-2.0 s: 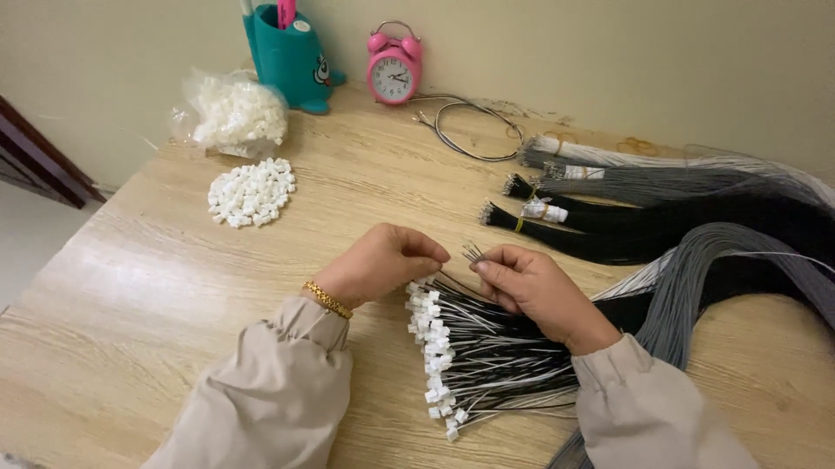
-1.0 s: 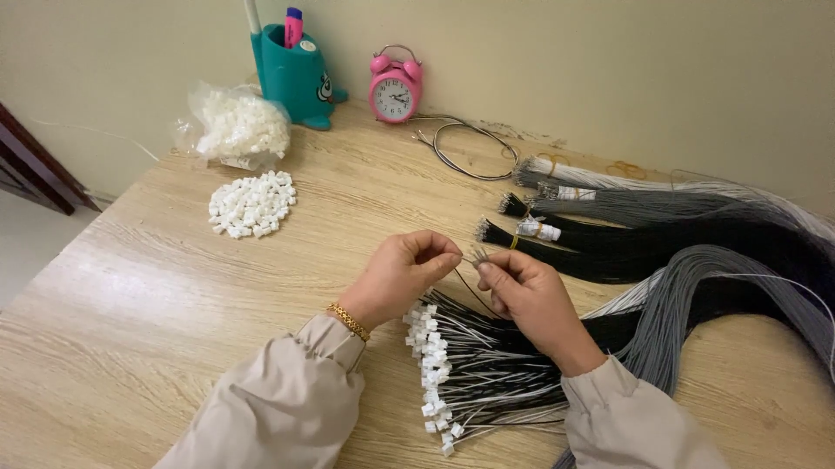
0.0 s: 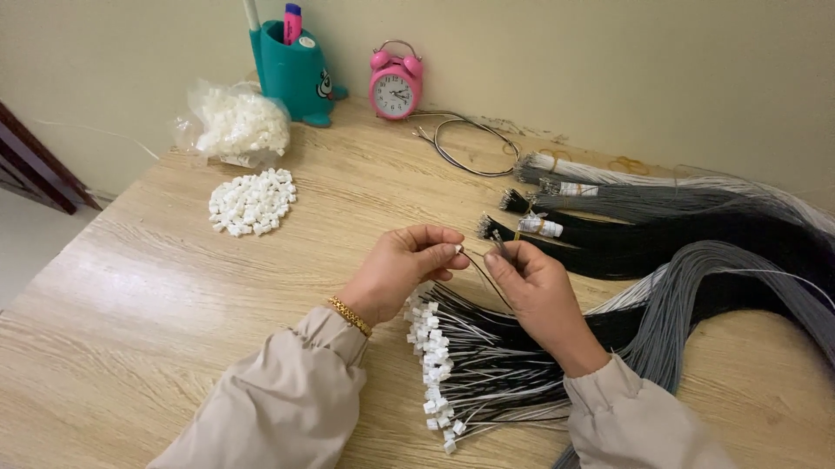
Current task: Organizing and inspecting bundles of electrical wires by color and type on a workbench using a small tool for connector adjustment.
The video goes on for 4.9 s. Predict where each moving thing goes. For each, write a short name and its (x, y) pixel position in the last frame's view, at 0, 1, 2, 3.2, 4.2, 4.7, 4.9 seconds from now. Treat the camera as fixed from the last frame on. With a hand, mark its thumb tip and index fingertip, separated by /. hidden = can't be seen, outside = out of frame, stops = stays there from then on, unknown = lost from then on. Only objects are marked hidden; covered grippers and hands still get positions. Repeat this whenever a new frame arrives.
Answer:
small bunch of gray wires: (502, 250) (502, 253) (503, 252) (499, 253) (484, 226) (480, 234) (479, 234)
wire lead with white connector: (475, 264) (475, 265) (474, 264) (475, 276) (457, 233) stops
left hand: (454, 248)/(460, 239) (453, 249)/(459, 242) (456, 249)/(460, 242) (464, 250)/(465, 245) (441, 216)/(438, 206) stops
right hand: (491, 257)/(487, 258) (486, 261)/(485, 260) (487, 259)/(484, 260) (486, 257)/(482, 261) (467, 233)/(470, 236) (463, 238)/(466, 240) (464, 240)/(466, 241)

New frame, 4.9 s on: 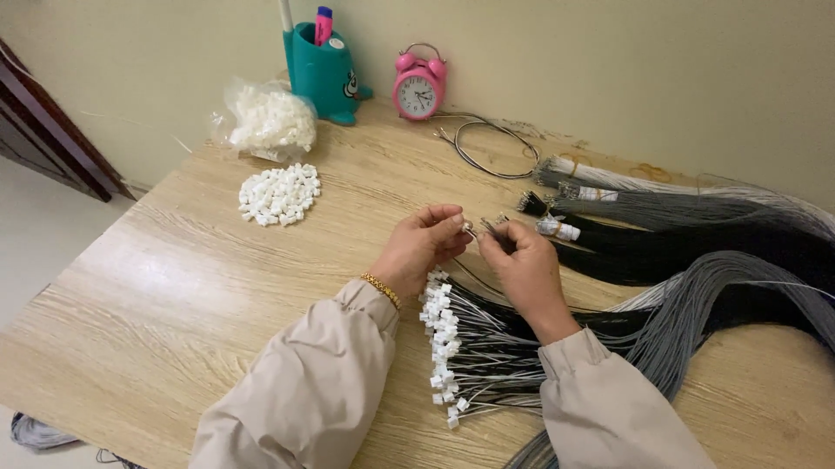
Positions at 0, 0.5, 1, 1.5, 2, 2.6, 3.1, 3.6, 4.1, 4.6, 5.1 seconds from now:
small bunch of gray wires: (496, 234) (498, 234) (495, 234) (499, 234) (498, 233) (520, 224) (495, 239) (499, 233) (505, 231) (518, 229) (509, 235)
left hand: (463, 218)/(459, 210) (465, 219)/(461, 211) (473, 224)/(467, 214) (472, 226)/(477, 217) (476, 235)/(479, 227) (456, 222)/(461, 215) (459, 227)/(465, 220) (457, 229)/(463, 220) (456, 231)/(463, 222) (444, 221)/(449, 209) (452, 251)/(454, 240)
right hand: (481, 240)/(483, 240) (482, 240)/(484, 242) (484, 240)/(483, 242) (483, 241)/(482, 240) (486, 245)/(486, 244) (522, 218)/(513, 218) (478, 249)/(484, 252) (479, 256)/(487, 246) (484, 256)/(491, 233) (494, 246)/(499, 227) (500, 256)/(500, 241)

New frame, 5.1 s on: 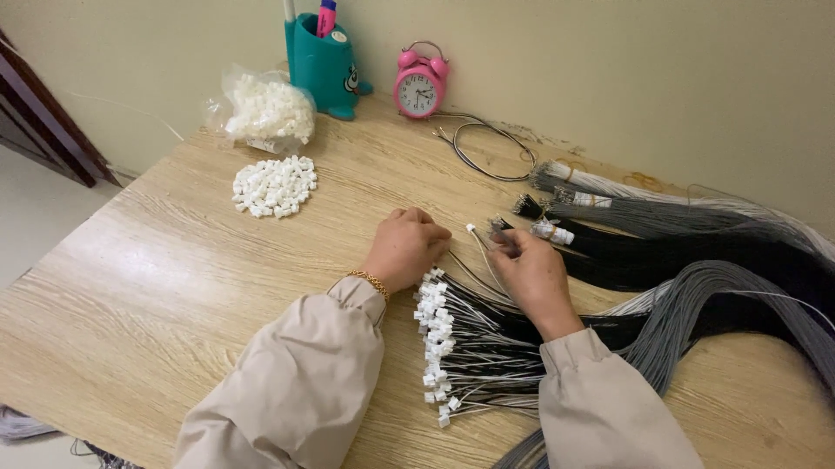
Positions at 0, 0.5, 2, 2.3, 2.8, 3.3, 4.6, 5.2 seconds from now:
small bunch of gray wires: (502, 234) (497, 227) (497, 228) (495, 230) (497, 232) (494, 233) (489, 233) (472, 239)
wire lead with white connector: (462, 264) (474, 251) (474, 248) (473, 247) (473, 246) (473, 247) (473, 246) (460, 241)
left hand: (446, 248)/(448, 237) (454, 237)/(459, 227) (460, 225)/(461, 219) (456, 224)/(463, 221) (457, 227)/(464, 225) (460, 229)/(466, 226) (466, 231)/(470, 227) (455, 228)/(459, 224)
right hand: (493, 254)/(493, 240) (496, 229)/(486, 237) (478, 240)/(480, 238) (478, 243)/(479, 242) (478, 242)/(481, 241) (478, 243)/(480, 241) (478, 245)/(481, 242) (464, 246)/(459, 245)

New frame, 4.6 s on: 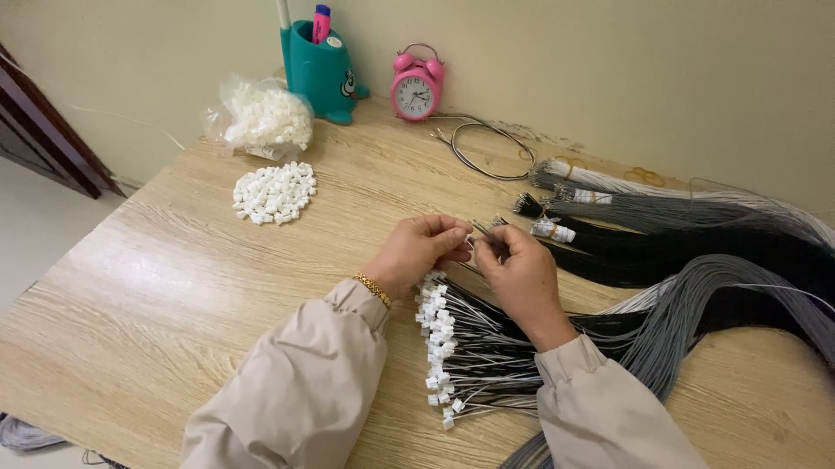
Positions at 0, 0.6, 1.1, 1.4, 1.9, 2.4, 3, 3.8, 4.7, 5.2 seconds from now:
small bunch of gray wires: (488, 234) (471, 241) (492, 236) (492, 234) (491, 233) (481, 236) (471, 245) (494, 231) stops
wire lead with white connector: (472, 248) (459, 244) (482, 227) stops
wire lead with white connector: hidden hidden (446, 276) (446, 276) (448, 274) (466, 254) (473, 263) (474, 258) (473, 251) (472, 249)
left hand: (465, 233)/(470, 228) (455, 230)/(458, 226) (414, 261)/(427, 253) (418, 269)/(428, 260) (430, 266)/(438, 261) (448, 245)/(456, 234) (464, 246)/(466, 236) (461, 246)/(464, 237) (458, 236)/(459, 231) (458, 239)/(465, 229)
right hand: (477, 247)/(481, 244) (463, 249)/(458, 247) (490, 241)/(485, 241) (491, 244)/(483, 246) (489, 246)/(482, 246) (484, 238)/(478, 231) (473, 250)/(469, 254) (481, 245)/(483, 242) stops

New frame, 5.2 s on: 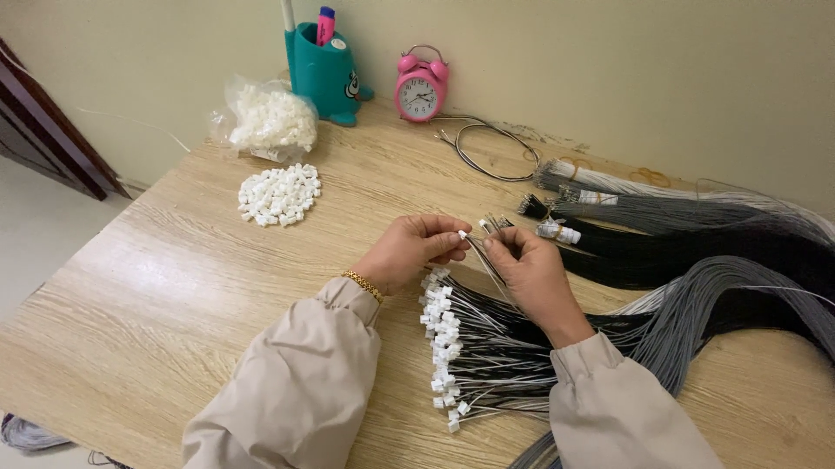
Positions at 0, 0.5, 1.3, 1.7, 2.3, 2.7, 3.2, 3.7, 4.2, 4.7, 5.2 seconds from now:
small bunch of gray wires: (497, 232) (498, 233) (497, 236) (491, 235) (494, 233) (498, 233) (501, 238) (491, 244) (481, 252) stops
wire lead with white connector: hidden hidden hidden hidden hidden (456, 273) (459, 271) (464, 270) (468, 269) stops
left hand: (462, 239)/(469, 229) (459, 236)/(467, 233) (468, 239)/(475, 234) (469, 240)/(476, 235) (457, 240)/(459, 226) (430, 264)/(438, 254) (438, 256)/(429, 261) (434, 255)/(431, 252) (454, 249)/(454, 237) stops
right hand: (486, 243)/(487, 241) (486, 243)/(486, 241) (482, 245)/(485, 244) (482, 246)/(485, 245) (489, 243)/(491, 243) (492, 241)/(492, 238) (496, 238)/(501, 248) (508, 239)/(506, 262) (476, 257)/(474, 251) stops

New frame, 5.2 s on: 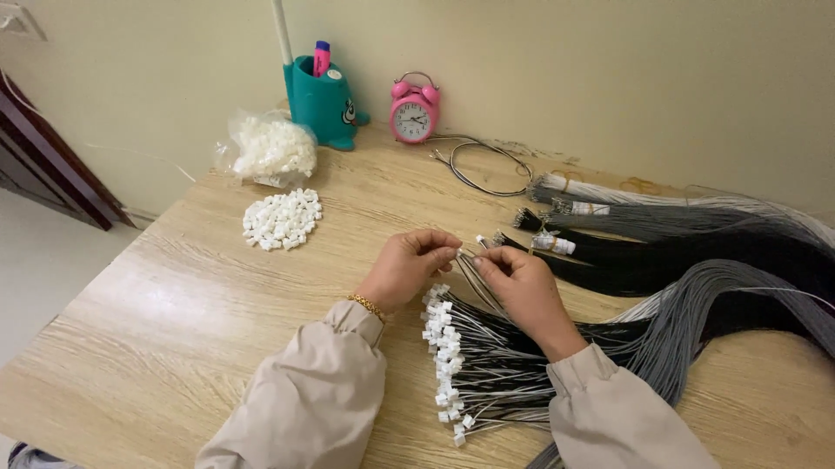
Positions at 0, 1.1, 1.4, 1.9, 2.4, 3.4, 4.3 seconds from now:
small bunch of gray wires: (476, 257) (485, 252) (473, 258) (483, 255) (484, 258) (486, 258) (496, 250)

